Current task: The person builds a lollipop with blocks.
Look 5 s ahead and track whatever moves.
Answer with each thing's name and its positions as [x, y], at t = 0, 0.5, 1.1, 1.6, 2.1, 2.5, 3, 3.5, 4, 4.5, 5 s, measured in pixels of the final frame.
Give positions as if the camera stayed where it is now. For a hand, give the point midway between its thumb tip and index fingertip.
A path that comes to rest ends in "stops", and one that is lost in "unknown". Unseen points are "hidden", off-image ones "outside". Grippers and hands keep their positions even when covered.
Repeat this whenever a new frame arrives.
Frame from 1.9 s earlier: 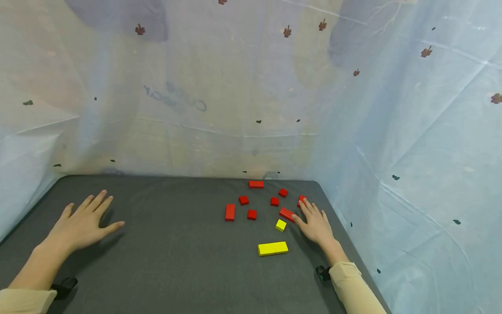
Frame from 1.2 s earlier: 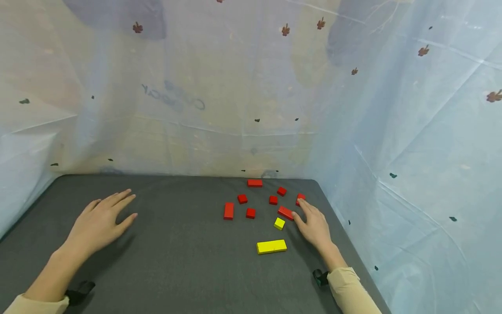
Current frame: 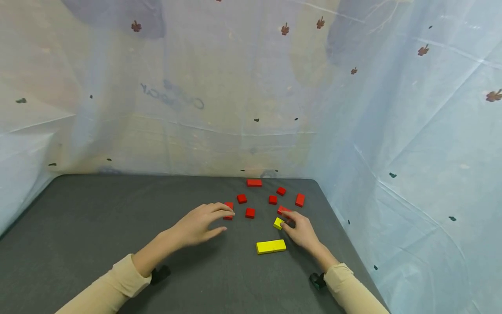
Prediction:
long yellow block: [271, 247] [271, 247] [272, 246] [272, 248] [272, 251] [269, 251] [254, 243] [226, 242] [197, 260] [193, 268] [193, 265]
small yellow square block: [278, 223] [278, 223] [279, 223] [279, 223] [278, 222] [278, 220] [272, 210] [252, 205] [222, 213] [209, 224] [201, 233]
left hand: [226, 225] [252, 241] [265, 251] [267, 255] [269, 257] [266, 260] [256, 249] [229, 246] [200, 263] [197, 272] [189, 270]
right hand: [278, 219] [276, 224] [276, 224] [276, 224] [275, 223] [275, 221] [270, 211] [249, 206] [220, 214] [206, 225] [197, 233]

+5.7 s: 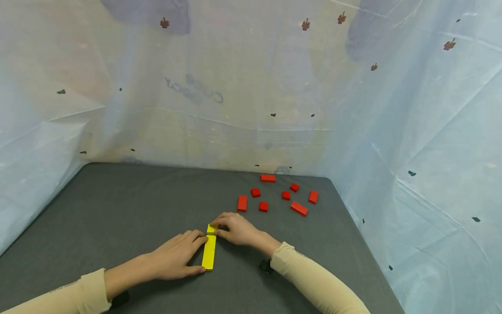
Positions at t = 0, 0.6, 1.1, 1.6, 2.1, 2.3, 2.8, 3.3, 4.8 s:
red rectangular block: [242, 203] [242, 203] [242, 203] [242, 203] [242, 203] [242, 203] [242, 202] [243, 203] [217, 217]
right hand: [208, 230] [209, 230] [208, 231] [207, 231] [219, 215] [234, 201] [239, 202] [237, 204] [216, 218]

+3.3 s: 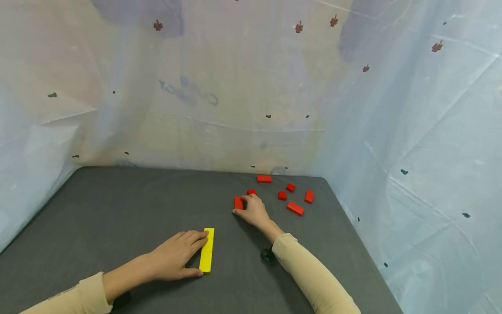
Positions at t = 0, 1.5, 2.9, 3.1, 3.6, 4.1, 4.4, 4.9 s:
red rectangular block: [239, 204] [213, 219] [211, 224] stops
right hand: [233, 205] [213, 220] [210, 227] [212, 224] [243, 205] [258, 203] [257, 206] [257, 208]

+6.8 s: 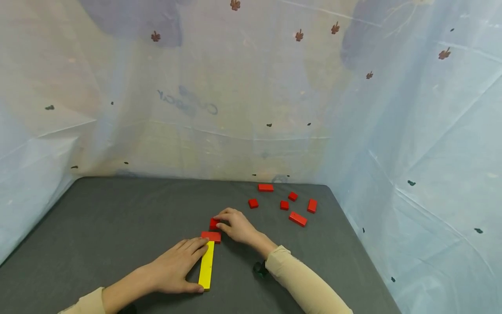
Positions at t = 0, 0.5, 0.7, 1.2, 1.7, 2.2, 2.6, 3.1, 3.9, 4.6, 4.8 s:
small red square block: [253, 203] [253, 203] [253, 203] [253, 203] [253, 203] [253, 203] [253, 203] [252, 204] [249, 206] [232, 213] [228, 216]
right hand: [211, 223] [207, 225] [206, 226] [204, 228] [203, 228] [226, 209] [248, 200] [249, 204] [246, 205] [229, 214] [225, 217]

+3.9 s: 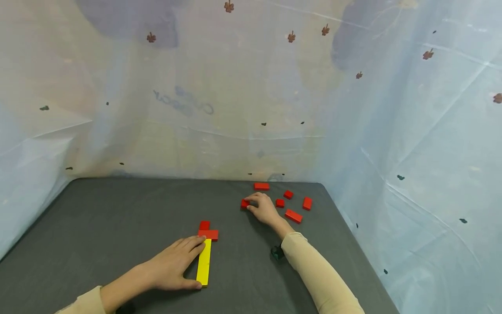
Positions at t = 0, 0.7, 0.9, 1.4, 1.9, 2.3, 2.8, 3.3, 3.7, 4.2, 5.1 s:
small red square block: [246, 204] [228, 211] [224, 214] [218, 222] [215, 225] stops
left hand: [201, 266] [202, 267] [202, 266] [202, 256] unknown
right hand: [242, 204] [225, 212] [221, 215] [215, 222] [212, 225] [210, 226] [210, 226] [213, 224] [234, 212] [278, 200] [305, 202]

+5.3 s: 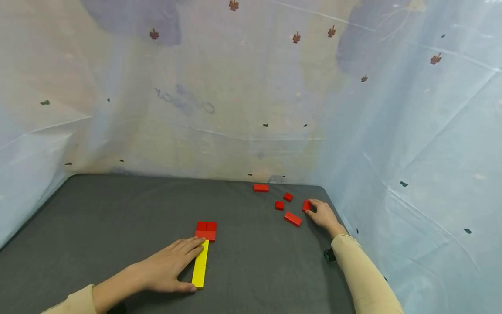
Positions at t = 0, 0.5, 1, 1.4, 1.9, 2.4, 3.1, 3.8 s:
red rectangular block: [307, 206] [306, 207] [303, 204] [289, 197] [266, 194] [241, 197] [213, 208] [198, 215]
right hand: [305, 206] [304, 206] [301, 204] [287, 198] [262, 194] [237, 197] [209, 209] [194, 216]

